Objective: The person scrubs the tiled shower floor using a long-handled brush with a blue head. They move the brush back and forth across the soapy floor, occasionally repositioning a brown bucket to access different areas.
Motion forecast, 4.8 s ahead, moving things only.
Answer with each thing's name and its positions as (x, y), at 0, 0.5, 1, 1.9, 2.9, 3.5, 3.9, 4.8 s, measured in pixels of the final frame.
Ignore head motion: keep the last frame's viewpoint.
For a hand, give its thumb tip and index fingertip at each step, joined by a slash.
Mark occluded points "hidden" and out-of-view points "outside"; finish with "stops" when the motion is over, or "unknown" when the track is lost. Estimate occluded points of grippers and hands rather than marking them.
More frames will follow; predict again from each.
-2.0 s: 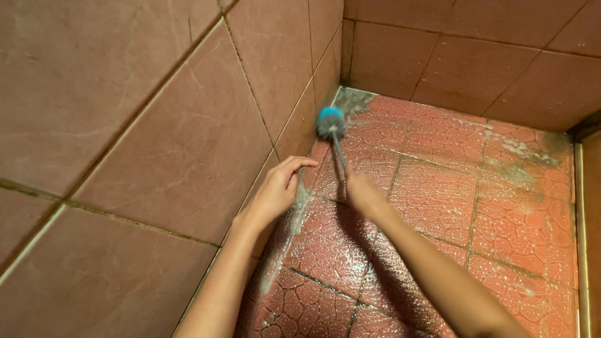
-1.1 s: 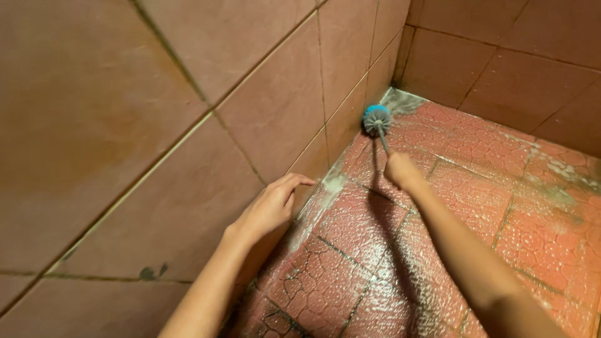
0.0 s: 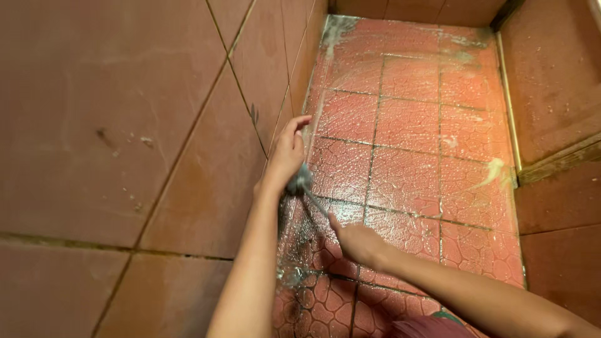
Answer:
long-handled scrub brush with blue head: (307, 192) (321, 154) (314, 129) (324, 164) (328, 185) (309, 240) (412, 121) (397, 154)
left hand: (298, 132)/(307, 118) (292, 147)/(300, 136) (298, 149)/(310, 137) (294, 142)/(307, 131) (300, 135)/(317, 124) (298, 140)/(313, 131) (294, 145)/(311, 135) (297, 155)/(309, 145)
right hand: (352, 235)/(335, 208) (350, 192)/(341, 170) (334, 167)/(331, 152) (379, 182)/(361, 178) (395, 199)/(372, 190) (395, 250)/(366, 234) (430, 169)/(424, 155) (412, 202)/(408, 203)

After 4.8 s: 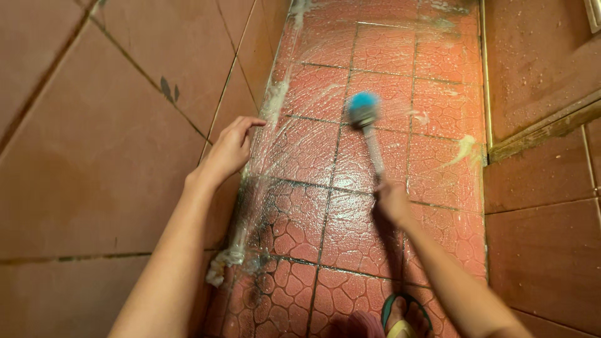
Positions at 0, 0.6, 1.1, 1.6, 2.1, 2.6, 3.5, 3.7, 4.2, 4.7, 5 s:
long-handled scrub brush with blue head: (369, 134) (437, 183) (302, 258) (347, 248) (439, 240) outside (464, 335) (461, 335) (460, 272) (451, 305) (447, 225)
left hand: (249, 132)/(263, 123) (315, 159)/(332, 146) (378, 184)/(396, 174) (376, 196)/(393, 187) (427, 217)/(445, 210) (493, 254)/(515, 249) (455, 233)/(478, 225) (456, 232)/(480, 225) (440, 225)/(463, 219) (440, 222)/(463, 216) (429, 216)/(451, 211)
right hand: (381, 183)/(378, 185) (434, 237)/(433, 231) (342, 316)/(336, 296) (353, 318)/(350, 309) (433, 296)/(433, 283) outside outside outside outside/(473, 334) outside (450, 296)/(453, 274)

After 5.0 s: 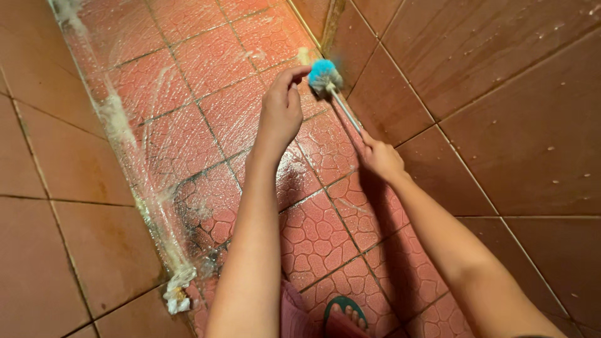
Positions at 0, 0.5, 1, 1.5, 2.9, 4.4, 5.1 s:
long-handled scrub brush with blue head: (337, 97) (398, 192) (344, 118) (381, 186) (404, 289) outside outside
left hand: (292, 87)/(305, 70) (282, 70)/(295, 52) (310, 98)/(323, 81) (324, 170)/(344, 151) (380, 223)/(411, 216) outside outside/(355, 335)
right hand: (370, 151)/(363, 133) (440, 262)/(434, 233) (372, 181)/(368, 161) (403, 258)/(403, 234) outside outside outside

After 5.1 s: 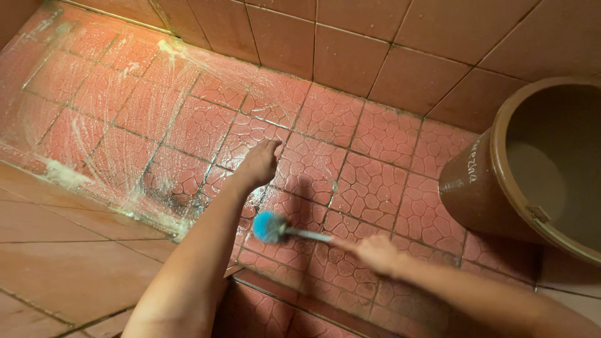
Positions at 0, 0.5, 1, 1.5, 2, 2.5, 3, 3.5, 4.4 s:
long-handled scrub brush with blue head: (295, 232) (334, 159) (336, 265) (244, 246) (336, 286) (242, 252) (350, 291) (255, 248) (328, 193)
left hand: (272, 158)/(279, 142) (269, 162)/(276, 145) (262, 167)/(273, 151) (260, 171)/(270, 154) (269, 168)/(279, 153) (264, 173)/(274, 158) (263, 174)/(273, 158) (262, 173)/(272, 158) (274, 159)/(283, 139)
right hand: (364, 252)/(335, 235) (369, 195)/(355, 177) (418, 283)/(381, 267) (297, 263)/(279, 253) (400, 290)/(371, 281) (280, 266)/(274, 261) (424, 306)/(389, 292) (307, 261)/(289, 254) (361, 216)/(361, 218)

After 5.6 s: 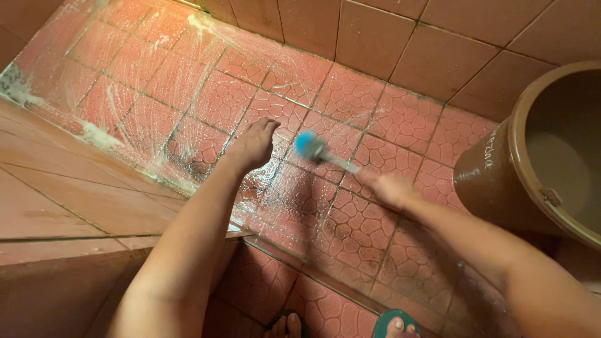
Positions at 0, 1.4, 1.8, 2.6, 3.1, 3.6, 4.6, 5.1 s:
long-handled scrub brush with blue head: (332, 159) (254, 210) (337, 97) (314, 96) (254, 177) (267, 180) (292, 184) (371, 165)
left hand: (265, 139)/(277, 123) (250, 133)/(263, 117) (244, 129)/(256, 112) (237, 130)/(248, 113) (239, 131)/(248, 112) (237, 128)/(246, 109) (246, 127)/(258, 110) (272, 127)/(286, 111)
right hand: (376, 186)/(362, 174) (311, 214)/(289, 207) (345, 132)/(349, 130) (328, 128)/(328, 122) (294, 184)/(284, 181) (284, 176)/(275, 169) (338, 199)/(324, 192) (402, 208)/(400, 203)

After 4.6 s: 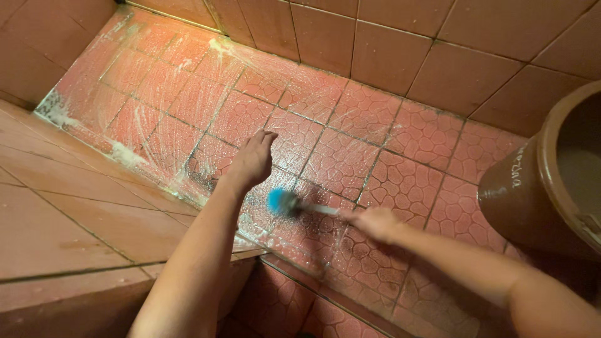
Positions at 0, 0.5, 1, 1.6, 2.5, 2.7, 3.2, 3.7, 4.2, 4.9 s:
long-handled scrub brush with blue head: (309, 207) (392, 186) (402, 220) (354, 273) (359, 249) (442, 184) (431, 187) (396, 146) (374, 133) (371, 136)
left hand: (263, 152)/(275, 135) (289, 151)/(303, 135) (299, 155)/(314, 140) (308, 156)/(322, 142) (349, 164)/(364, 151) (358, 162)/(373, 149) (354, 156)/(368, 143) (322, 153)/(335, 142) (323, 156)/(334, 143) (301, 159)/(311, 146)
right hand: (357, 222)/(342, 214) (427, 233)/(425, 227) (453, 260)/(440, 241) (416, 301)/(396, 282) (416, 280)/(401, 260) (461, 232)/(459, 209) (489, 225)/(471, 208) (435, 183)/(432, 170) (411, 157)/(408, 155) (409, 154)/(397, 152)

